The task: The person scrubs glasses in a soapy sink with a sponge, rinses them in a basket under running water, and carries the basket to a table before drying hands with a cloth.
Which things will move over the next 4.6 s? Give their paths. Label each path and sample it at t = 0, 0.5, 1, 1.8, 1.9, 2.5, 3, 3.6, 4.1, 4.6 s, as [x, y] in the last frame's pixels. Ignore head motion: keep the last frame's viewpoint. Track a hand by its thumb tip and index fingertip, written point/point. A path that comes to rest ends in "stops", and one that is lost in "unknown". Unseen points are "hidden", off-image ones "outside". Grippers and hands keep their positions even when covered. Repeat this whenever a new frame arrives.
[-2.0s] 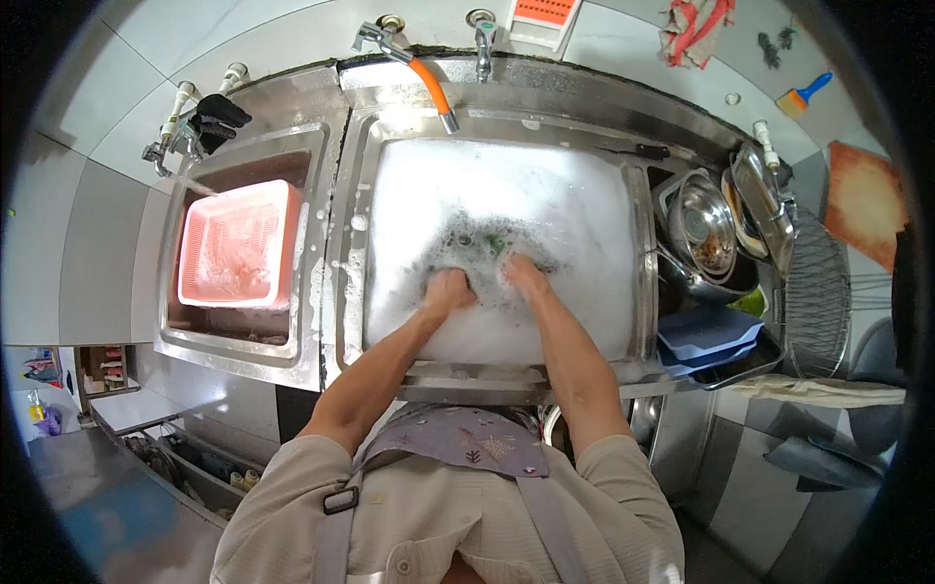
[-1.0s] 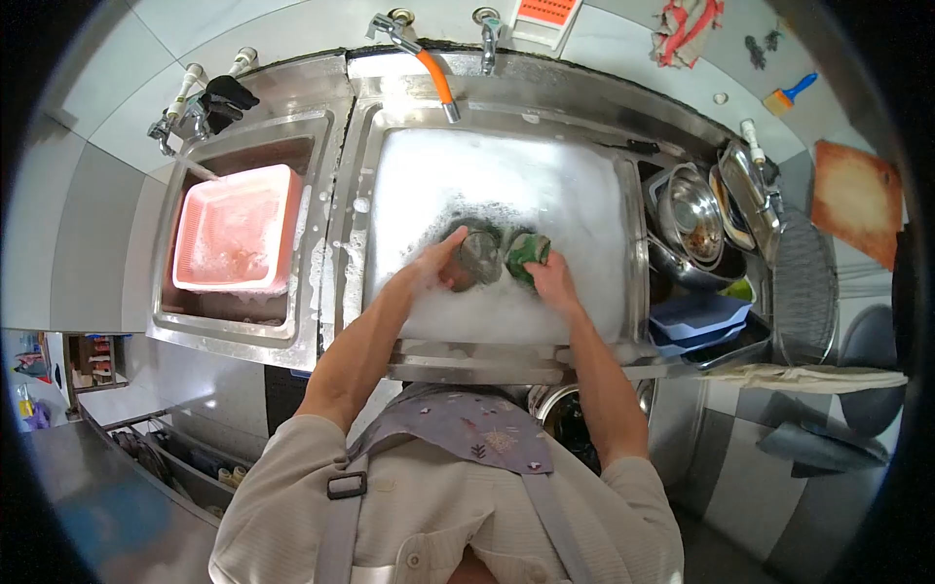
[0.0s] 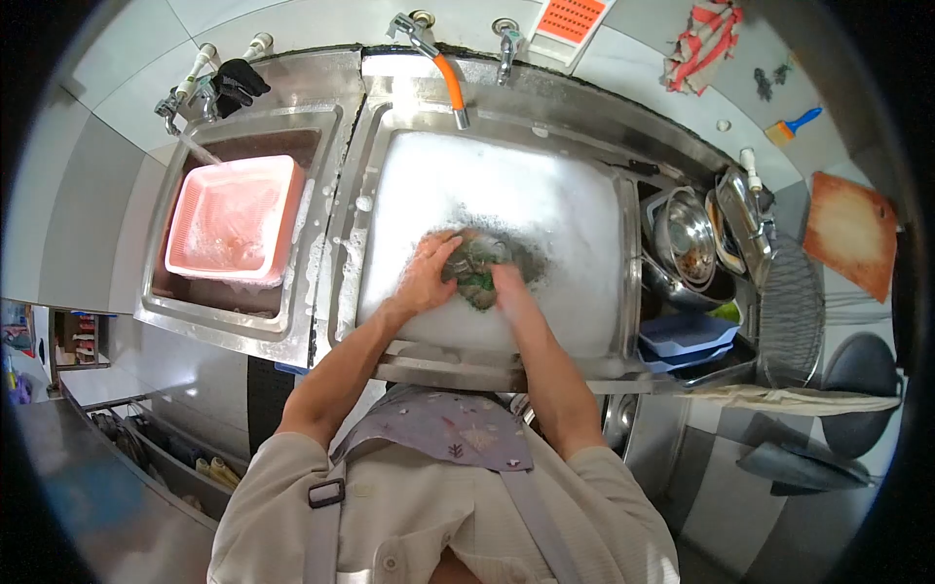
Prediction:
green striped scouring cloth: [478, 283] [482, 260] [502, 246] [504, 229] [493, 238] [465, 216] [479, 245] [492, 262] [509, 276] [501, 278]
clear glass mug: [462, 260] [464, 268] [467, 263] [470, 244] [462, 243] [458, 249] [456, 253] [456, 253] [474, 257] [474, 229]
left hand: [456, 274]/[458, 242] [465, 240]/[456, 248] [440, 263]/[435, 264] [445, 251]/[447, 255] [441, 268]/[437, 269] [463, 243]/[462, 239] [441, 259]/[436, 252] [444, 261]/[441, 261] [482, 238]/[475, 238] [504, 211]/[505, 203]
right hand: [485, 260]/[480, 264] [484, 258]/[491, 246] [487, 243]/[501, 264] [502, 222]/[492, 241] [469, 237]/[469, 256] [459, 227]/[470, 225] [495, 259]/[492, 242] [513, 263]/[504, 246] [526, 287]/[526, 279] [520, 282]/[522, 271]

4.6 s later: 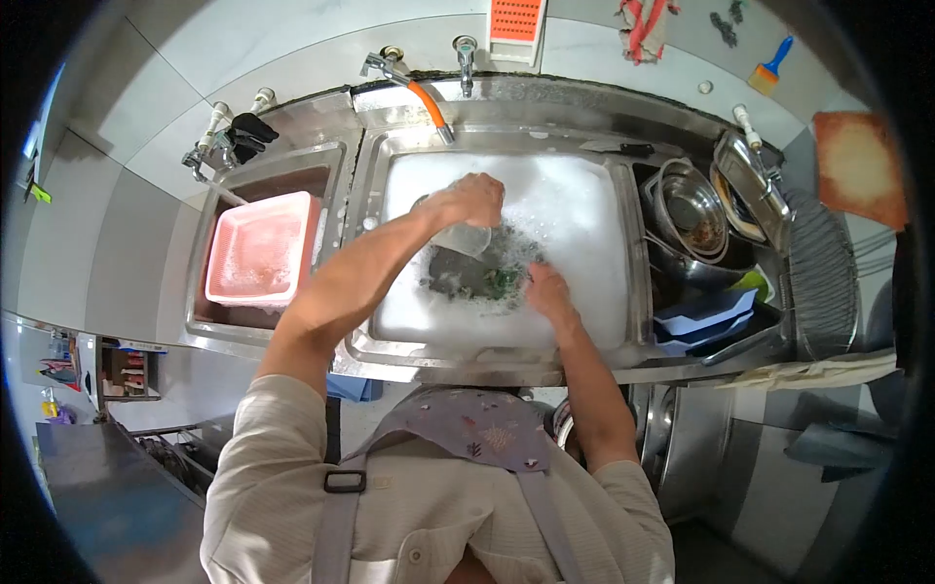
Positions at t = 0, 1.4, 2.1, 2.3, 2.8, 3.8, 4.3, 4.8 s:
green striped scouring cloth: [507, 279] hidden hidden hidden hidden [514, 298] [489, 262] [485, 271]
clear glass mug: [462, 231] [226, 247] hidden hidden hidden hidden hidden hidden
left hand: [486, 209]/[489, 203] [229, 234]/[225, 239] [344, 234]/[343, 219] [447, 264]/[443, 244] [516, 283]/[509, 286] [481, 251]/[496, 257] [482, 248]/[495, 254] [481, 248]/[485, 257]
right hand: [526, 281]/[528, 271] [543, 293]/[544, 285] [478, 281]/[484, 276] [476, 304]/[473, 301] [531, 265]/[533, 268] [515, 280]/[514, 281] [488, 263]/[498, 233] [489, 259]/[489, 246]

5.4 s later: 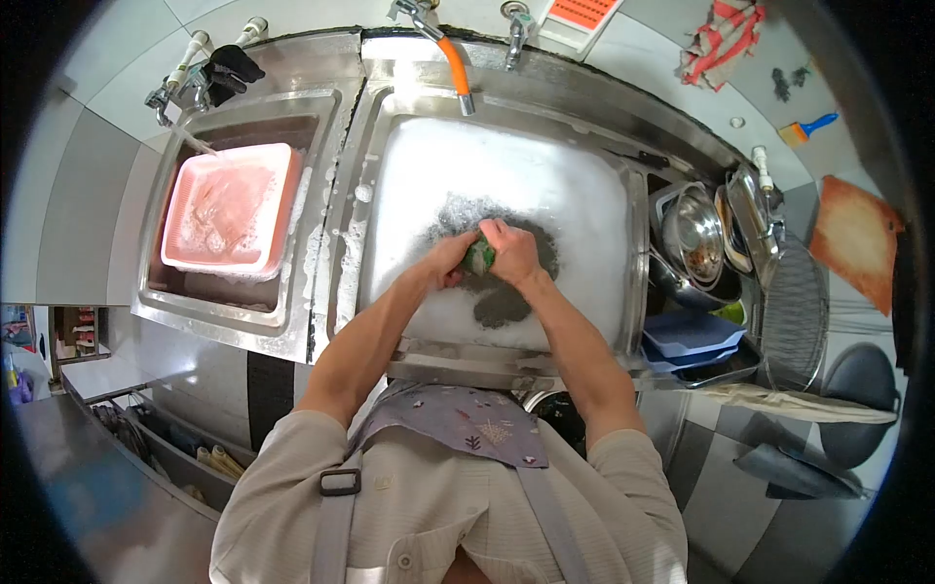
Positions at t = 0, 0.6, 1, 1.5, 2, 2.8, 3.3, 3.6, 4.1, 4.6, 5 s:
green striped scouring cloth: [481, 255] [468, 222] [485, 243] [504, 269] [518, 276] [503, 277] [499, 265] [497, 258] [493, 246] [507, 240] [530, 245]
small clear glass: [467, 261] [464, 262] [462, 255] [481, 256] [471, 237] [220, 221] hidden hidden hidden hidden hidden
left hand: [474, 233]/[473, 254] [462, 236]/[471, 237] [459, 226]/[466, 233] [474, 233]/[468, 246] [453, 212]/[466, 231] [247, 205]/[228, 209] [419, 250]/[414, 230] [471, 275]/[467, 261] [473, 242]/[469, 249] [478, 232]/[480, 239] [462, 219]/[476, 231]
right hand: [485, 249]/[488, 233] [470, 225]/[471, 215] [491, 225]/[487, 228] [525, 275]/[526, 265] [534, 273]/[531, 255] [515, 281]/[518, 266] [524, 270]/[533, 253] [496, 267]/[502, 248] [506, 247]/[512, 225] [529, 220]/[527, 208] [533, 248]/[531, 224]

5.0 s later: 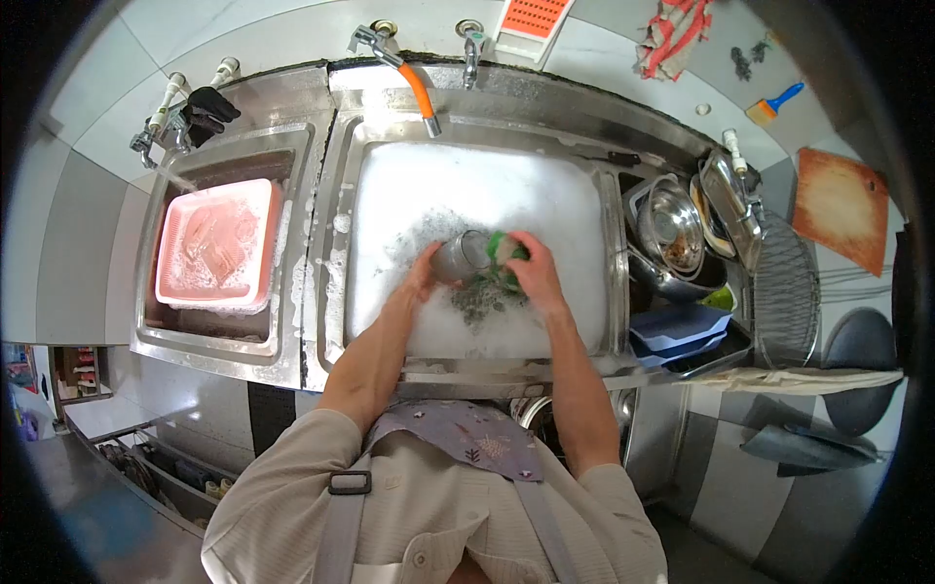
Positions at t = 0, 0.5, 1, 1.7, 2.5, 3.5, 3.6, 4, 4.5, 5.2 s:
green striped scouring cloth: [505, 257] [486, 248] [474, 257] [519, 238] [498, 251] [509, 248] [515, 243] [498, 258] [500, 244] [521, 244]
large clear glass: [462, 258] [463, 257] [458, 270] [460, 259] [459, 258] [472, 262] [476, 258] [474, 259] [472, 260] [455, 282]
left hand: [439, 239]/[455, 248] [444, 239]/[454, 247] [450, 243]/[457, 254] [433, 234]/[448, 246] [431, 234]/[444, 239] [453, 233]/[461, 251] [466, 245]/[459, 258] [464, 303]/[457, 291] [473, 253]/[455, 241] [431, 249]/[461, 258]
right hand: [508, 259]/[504, 236] [487, 248]/[500, 226] [488, 253]/[485, 235] [495, 243]/[500, 242] [481, 247]/[473, 256] [500, 249]/[499, 263] [495, 244]/[496, 258] [477, 271]/[478, 280] [486, 238]/[490, 247] [514, 231]/[511, 224]

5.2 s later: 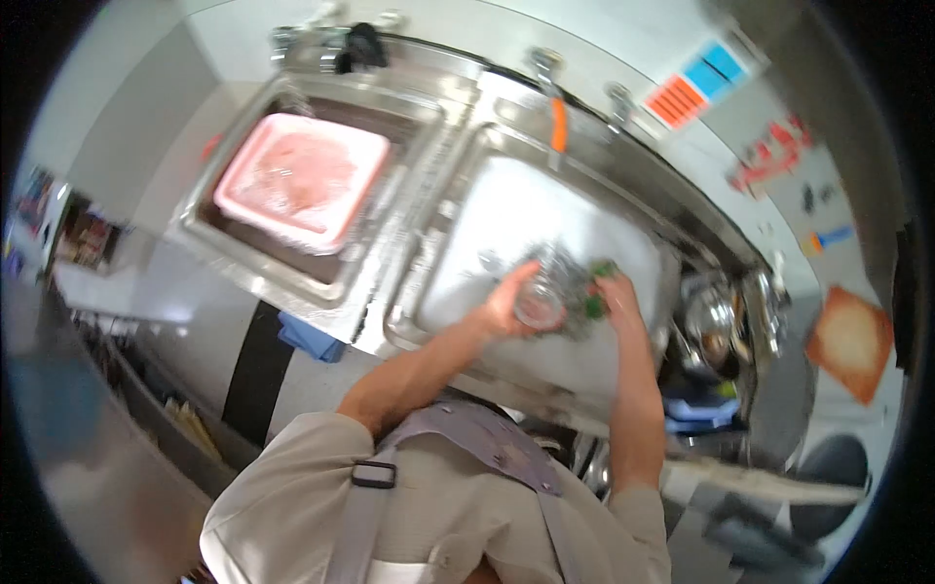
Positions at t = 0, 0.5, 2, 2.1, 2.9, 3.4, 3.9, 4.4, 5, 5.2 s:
green striped scouring cloth: [598, 288] [579, 308] [586, 295] [580, 298] [551, 306] [560, 309] [552, 289] [559, 297] [571, 311] [574, 315]
large clear glass: [542, 298] [480, 231] hidden hidden hidden hidden hidden hidden hidden hidden
left hand: [535, 262]/[553, 280] [492, 204]/[491, 211] [391, 160]/[386, 148] [481, 244]/[477, 229] [522, 350]/[520, 343] [551, 312]/[543, 319] [548, 308]/[542, 297] [464, 212]/[465, 205] [304, 30]/[283, 38] [289, 40]/[284, 33]
right hand: [597, 275]/[595, 268] [577, 297]/[573, 298] [573, 316]/[577, 322] [559, 327]/[563, 329] [548, 327]/[546, 322] [562, 309]/[564, 310] [533, 304]/[535, 293] [552, 309]/[553, 309] [563, 321]/[568, 323] [572, 317]/[576, 323]

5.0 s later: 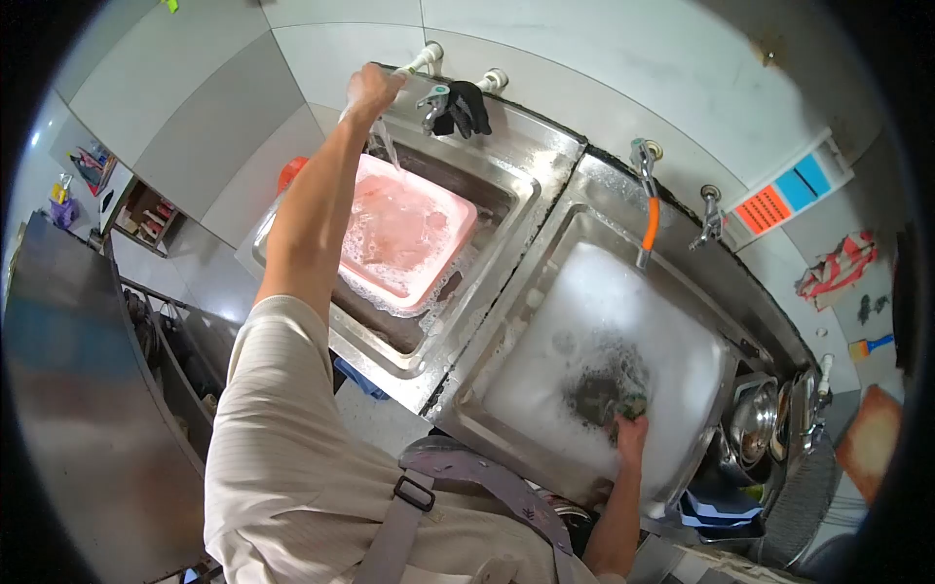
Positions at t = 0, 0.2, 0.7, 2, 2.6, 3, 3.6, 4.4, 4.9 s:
green striped scouring cloth: [630, 404] [631, 408] [614, 390] hidden hidden hidden [606, 417] hidden hidden
clear drinking glass: hidden hidden hidden [585, 413] [576, 388] [581, 377] [589, 353] [322, 229] hidden
left hand: [404, 80]/[381, 83] [386, 86]/[380, 75] [549, 303]/[558, 279] [604, 409]/[598, 410] [568, 405]/[571, 392] [562, 406]/[570, 393] [584, 347]/[593, 334] [324, 225]/[318, 215] [335, 209]/[331, 197]
right hand: [620, 413]/[624, 415] [629, 409]/[631, 416] [606, 390]/[606, 391] [598, 384]/[597, 374] [597, 396]/[596, 400] [625, 415]/[628, 406] [628, 408]/[634, 399] [624, 422]/[626, 405] [630, 416]/[635, 407]

